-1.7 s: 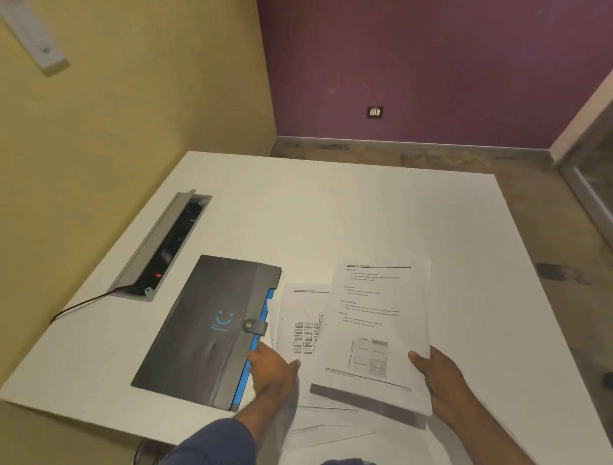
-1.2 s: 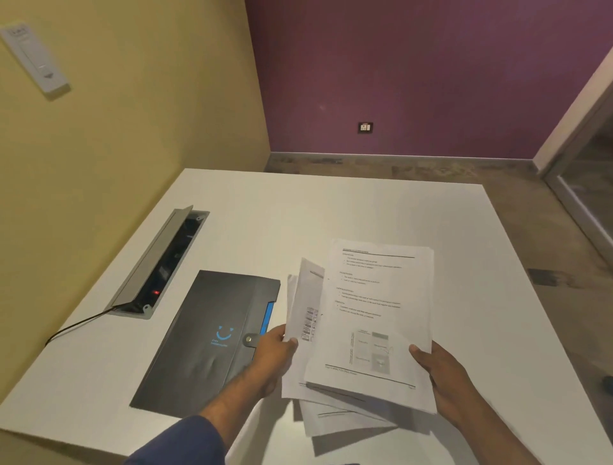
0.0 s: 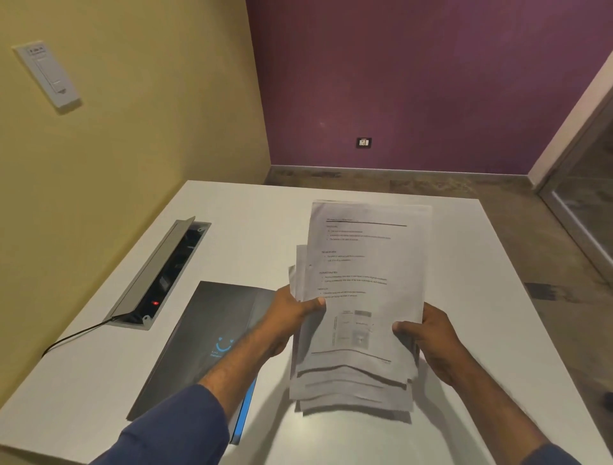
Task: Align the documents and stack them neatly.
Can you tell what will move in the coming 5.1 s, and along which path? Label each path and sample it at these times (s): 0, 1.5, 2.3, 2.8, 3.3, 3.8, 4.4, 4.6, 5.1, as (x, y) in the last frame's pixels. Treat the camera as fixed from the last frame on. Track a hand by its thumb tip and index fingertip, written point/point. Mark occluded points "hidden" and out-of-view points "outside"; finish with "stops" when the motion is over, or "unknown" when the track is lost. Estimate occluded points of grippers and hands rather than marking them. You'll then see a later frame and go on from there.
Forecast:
stack of printed white papers: (360, 299) (361, 317) (369, 324) (338, 263) (351, 308) (353, 331) (362, 307) (371, 325) (370, 322)
left hand: (326, 298)/(322, 280) (333, 318)/(329, 307) (333, 320)/(333, 322) (307, 275)/(304, 268) (304, 306)/(308, 299) (297, 302)/(299, 306) (305, 319)/(311, 310) (312, 340)/(314, 353) (315, 347)/(315, 341)
right hand: (394, 329)/(392, 306) (386, 323)/(391, 313) (391, 335)/(395, 330) (392, 316)/(388, 305) (397, 329)/(395, 315) (407, 335)/(396, 321) (413, 339)/(415, 322) (405, 360)/(406, 350) (408, 366)/(407, 379)

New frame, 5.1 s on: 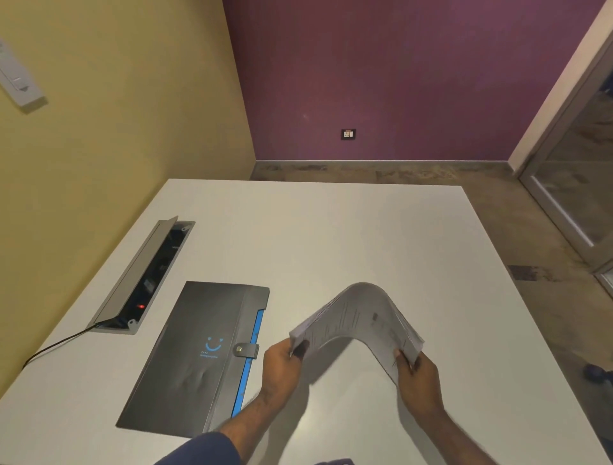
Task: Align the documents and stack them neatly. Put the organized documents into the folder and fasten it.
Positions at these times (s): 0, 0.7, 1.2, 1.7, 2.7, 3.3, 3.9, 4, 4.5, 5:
stack of printed white papers: (358, 313) (344, 333) (346, 316) (337, 317) (310, 325) (322, 360) (330, 359) (328, 357) (319, 343) (280, 300)
dark gray folder with blue dividers: (198, 353) (198, 353) (198, 353) (198, 353) (198, 353) (198, 353) (199, 351) (199, 349) (198, 335) (202, 324)
left hand: (305, 341)/(305, 334) (284, 303)/(283, 290) (290, 311)/(273, 320) (311, 330)/(317, 332) (274, 321)/(281, 331) (249, 363)/(237, 351) (248, 357)/(246, 346) (242, 355)/(243, 344) (224, 325)/(226, 308) (227, 298)/(226, 285)
right hand: (397, 353)/(397, 366) (385, 362)/(378, 353) (371, 363)/(367, 345) (348, 368)/(347, 346) (338, 340)/(337, 332) (347, 370)/(348, 359) (356, 369)/(355, 360) (353, 369)/(353, 359) (343, 358)/(342, 349) (319, 293)/(313, 286)

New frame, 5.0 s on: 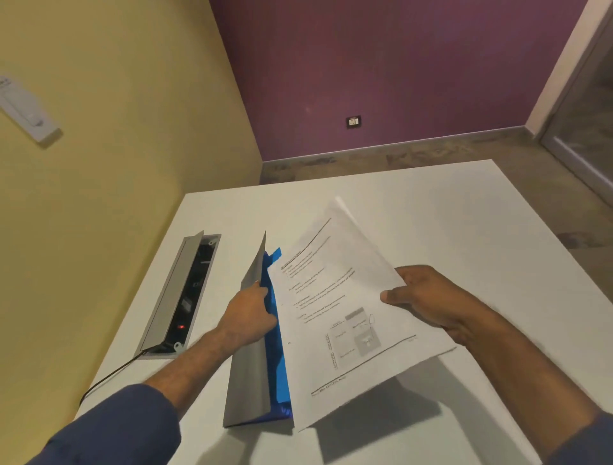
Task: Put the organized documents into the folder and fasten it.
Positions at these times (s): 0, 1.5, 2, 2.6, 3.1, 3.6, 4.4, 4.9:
stack of printed white papers: (342, 312) (321, 316) (342, 312) hidden hidden hidden hidden hidden
dark gray folder with blue dividers: (257, 343) (335, 325) (339, 323) (345, 339) (337, 346) (337, 347) (336, 350) (307, 346)
left hand: (278, 313)/(274, 299) (308, 304)/(300, 267) (331, 300)/(318, 265) (349, 353)/(337, 322) (336, 367)/(315, 332) (334, 366)/(311, 332) (304, 364)/(281, 356) (260, 366)/(250, 346)
right hand: (384, 299)/(375, 292) (340, 290)/(332, 265) (359, 279)/(356, 262) (391, 321)/(391, 303) (373, 332)/(384, 330) (375, 335)/(385, 328) (382, 356)/(391, 353) (359, 350)/(358, 355)

